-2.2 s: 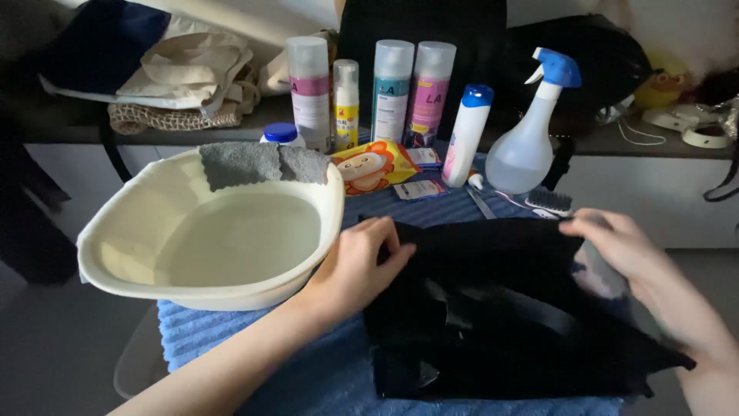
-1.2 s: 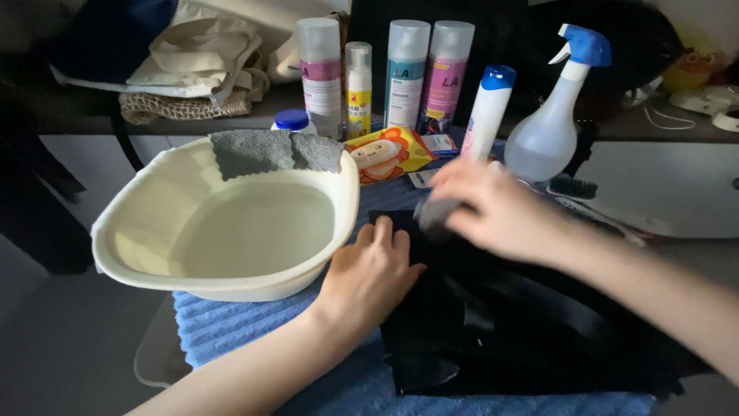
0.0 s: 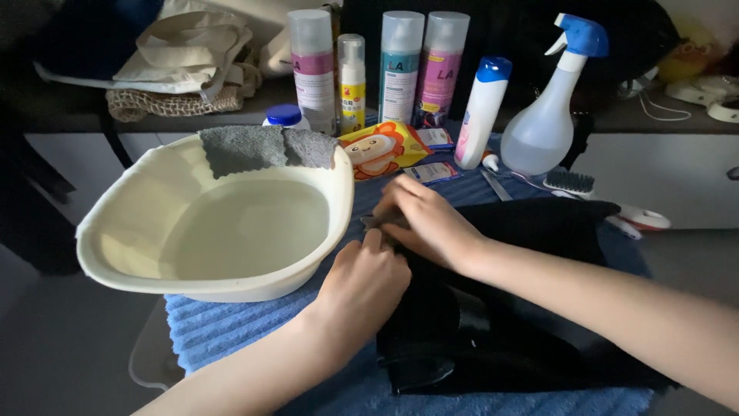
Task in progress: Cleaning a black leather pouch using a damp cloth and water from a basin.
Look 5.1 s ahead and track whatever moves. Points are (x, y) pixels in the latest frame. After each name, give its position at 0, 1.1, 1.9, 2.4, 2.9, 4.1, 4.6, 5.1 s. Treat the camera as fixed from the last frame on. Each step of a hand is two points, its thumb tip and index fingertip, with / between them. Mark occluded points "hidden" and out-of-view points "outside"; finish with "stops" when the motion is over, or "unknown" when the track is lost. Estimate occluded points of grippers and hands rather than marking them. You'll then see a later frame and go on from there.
black tote-style pouch with handles: (517, 303) (512, 305) (513, 307) (515, 307) (524, 308) (520, 297) (630, 230) (582, 115)
small grey and pink cloth: (387, 220) (418, 236) (422, 232) (436, 232) (516, 236) (629, 242) (685, 225) outside
left hand: (386, 269)/(389, 274) (406, 278)/(392, 258) (401, 272)/(392, 263) (403, 275)/(384, 265) (405, 277)/(385, 266) (412, 226)/(404, 215) (483, 106)/(477, 112) (445, 121)/(479, 87)
right hand: (383, 228)/(378, 206) (427, 257)/(440, 259) (434, 255)/(410, 246) (431, 252)/(422, 245) (514, 248)/(516, 234) (585, 192)/(597, 209) unknown

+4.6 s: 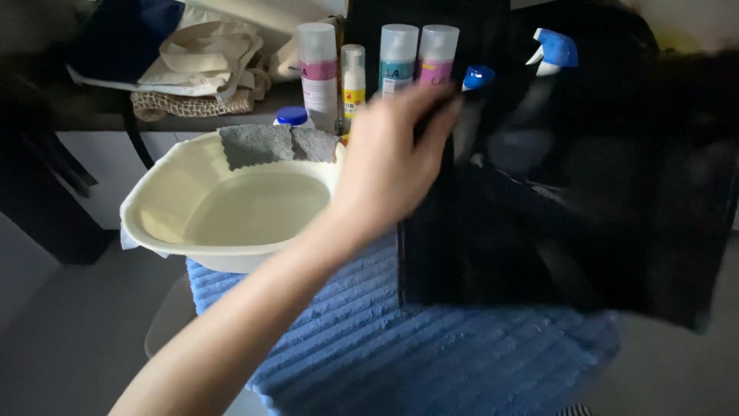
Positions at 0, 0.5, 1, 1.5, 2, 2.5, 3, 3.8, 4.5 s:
black tote-style pouch with handles: (566, 202) (548, 116) (526, 250) (503, 230) (472, 231) (486, 226) (488, 223) (460, 227) (480, 227)
small grey and pink cloth: (648, 214) (701, 198) (709, 335) (679, 259) (672, 215) (668, 188) (407, 257) (567, 246) (434, 238)
left hand: (456, 107)/(453, 112) (425, 118)/(446, 93) (396, 313)/(404, 262) (406, 282)/(397, 254) (378, 288)/(380, 300) (382, 312)/(396, 298) (373, 318)/(368, 313) (389, 308)/(380, 309) (388, 312)/(384, 311)

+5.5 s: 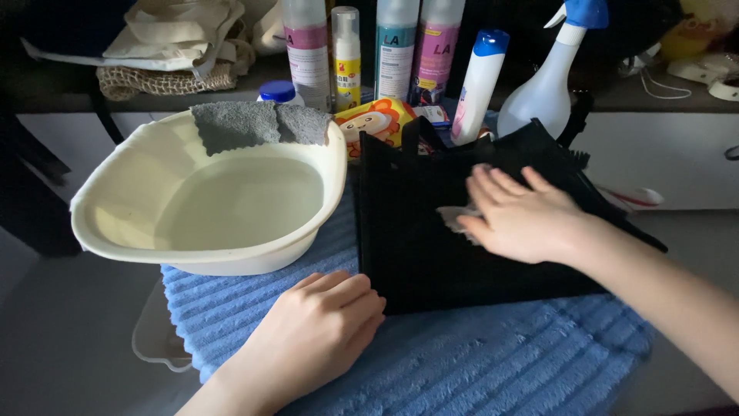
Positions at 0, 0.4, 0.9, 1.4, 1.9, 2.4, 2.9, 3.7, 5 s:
small grey and pink cloth: (464, 220) (524, 205) (383, 231) (388, 203) (386, 205) (448, 179) (447, 188) (494, 238) (522, 222)
left hand: (381, 310)/(365, 318) (382, 311)/(374, 314) (381, 312)/(370, 312) (381, 314)/(372, 312) (378, 311)/(372, 309) (379, 313)/(374, 309) (380, 312)/(376, 307) (463, 294)/(426, 249) (460, 298)/(435, 227)
right hand: (460, 215)/(467, 181) (514, 208)/(519, 175) (365, 285)/(347, 234) (342, 213)/(332, 175) (373, 242)/(361, 199) (444, 209)/(428, 196) (435, 227)/(419, 204) (504, 284)/(467, 249) (514, 249)/(511, 224)

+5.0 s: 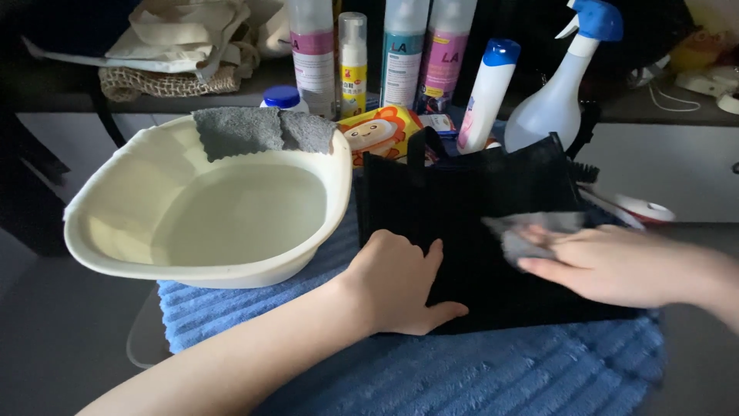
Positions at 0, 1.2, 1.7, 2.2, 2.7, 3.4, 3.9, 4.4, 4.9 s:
small grey and pink cloth: (531, 236) (533, 210) (540, 313) (474, 123) (438, 170) (474, 161) (513, 113) (424, 144) (443, 152)
left hand: (466, 315)/(441, 239) (464, 317)/(440, 241) (467, 312)/(441, 240) (467, 308)/(439, 245) (461, 291)/(429, 250) (431, 146)/(423, 144) (416, 150)/(411, 156) (411, 142)/(412, 146) (434, 152)/(437, 151)
right hand: (523, 264)/(519, 237) (524, 245)/(506, 205) (545, 370)/(499, 326) (447, 95)/(465, 125) (394, 145)/(431, 141) (429, 132)/(441, 132) (531, 61)/(518, 70) (423, 163)/(425, 111) (425, 165)/(419, 143)

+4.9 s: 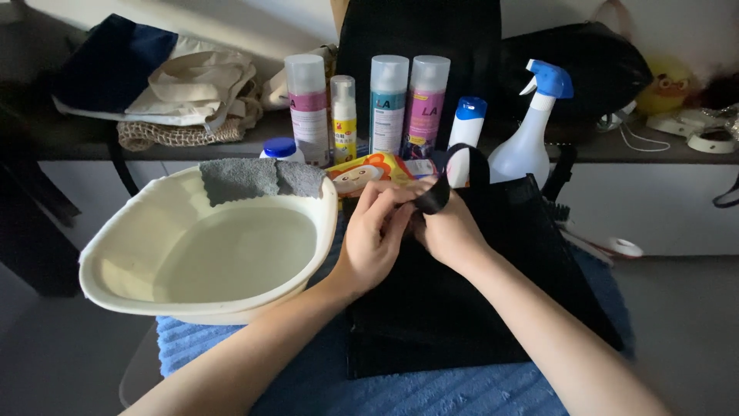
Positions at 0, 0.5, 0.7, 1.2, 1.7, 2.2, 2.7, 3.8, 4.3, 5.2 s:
small grey and pink cloth: (420, 199) (423, 198) (419, 204) (419, 197) (416, 202) (421, 199) (422, 199) (405, 200) (432, 208) (411, 239)
left hand: (408, 202)/(410, 200) (400, 199)/(394, 191) (397, 199)/(393, 191) (396, 203)/(394, 193) (391, 202)/(392, 193) (400, 216)/(400, 195) (415, 212)/(403, 218) (399, 221)/(392, 211) (440, 233)/(406, 227) (413, 209)/(401, 221)
right hand: (405, 211)/(399, 192) (403, 208)/(408, 204) (400, 202)/(408, 202) (413, 181)/(407, 188) (400, 188)/(400, 198) (413, 184)/(414, 185) (414, 174)/(421, 180) (404, 199)/(402, 200) (439, 189)/(431, 178) (407, 230)/(406, 195)

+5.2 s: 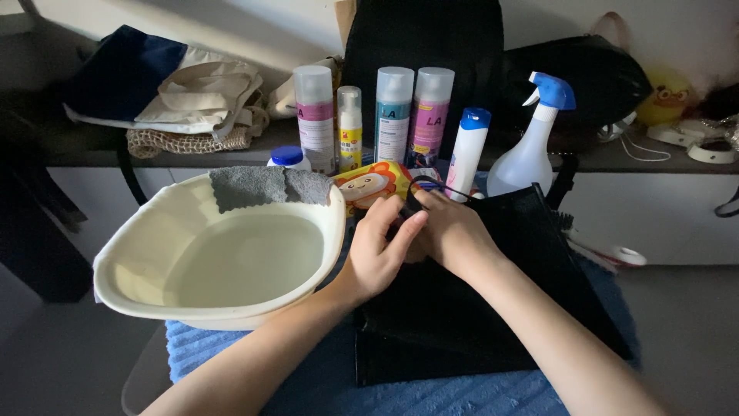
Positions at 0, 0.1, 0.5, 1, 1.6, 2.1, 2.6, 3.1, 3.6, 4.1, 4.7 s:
small grey and pink cloth: (417, 245) (417, 246) (419, 250) (417, 235) (418, 223) (430, 213) (454, 192) (466, 178) (434, 228) (453, 233) (425, 188)
left hand: (422, 214)/(409, 226) (422, 214)/(411, 226) (425, 216)/(413, 228) (426, 214)/(416, 214) (421, 218)/(408, 195) (433, 218)/(414, 222) (437, 220)/(414, 239) (431, 221)/(412, 227) (423, 244)/(421, 227) (416, 219)/(423, 229) (410, 205)/(415, 225)
right hand: (413, 236)/(412, 202) (416, 232)/(415, 205) (407, 231)/(403, 195) (409, 224)/(413, 219) (404, 197)/(413, 217) (413, 184)/(417, 192) (450, 156)/(458, 180) (474, 150)/(471, 176) (420, 203)/(427, 215) (437, 200)/(450, 231) (446, 196)/(439, 193)

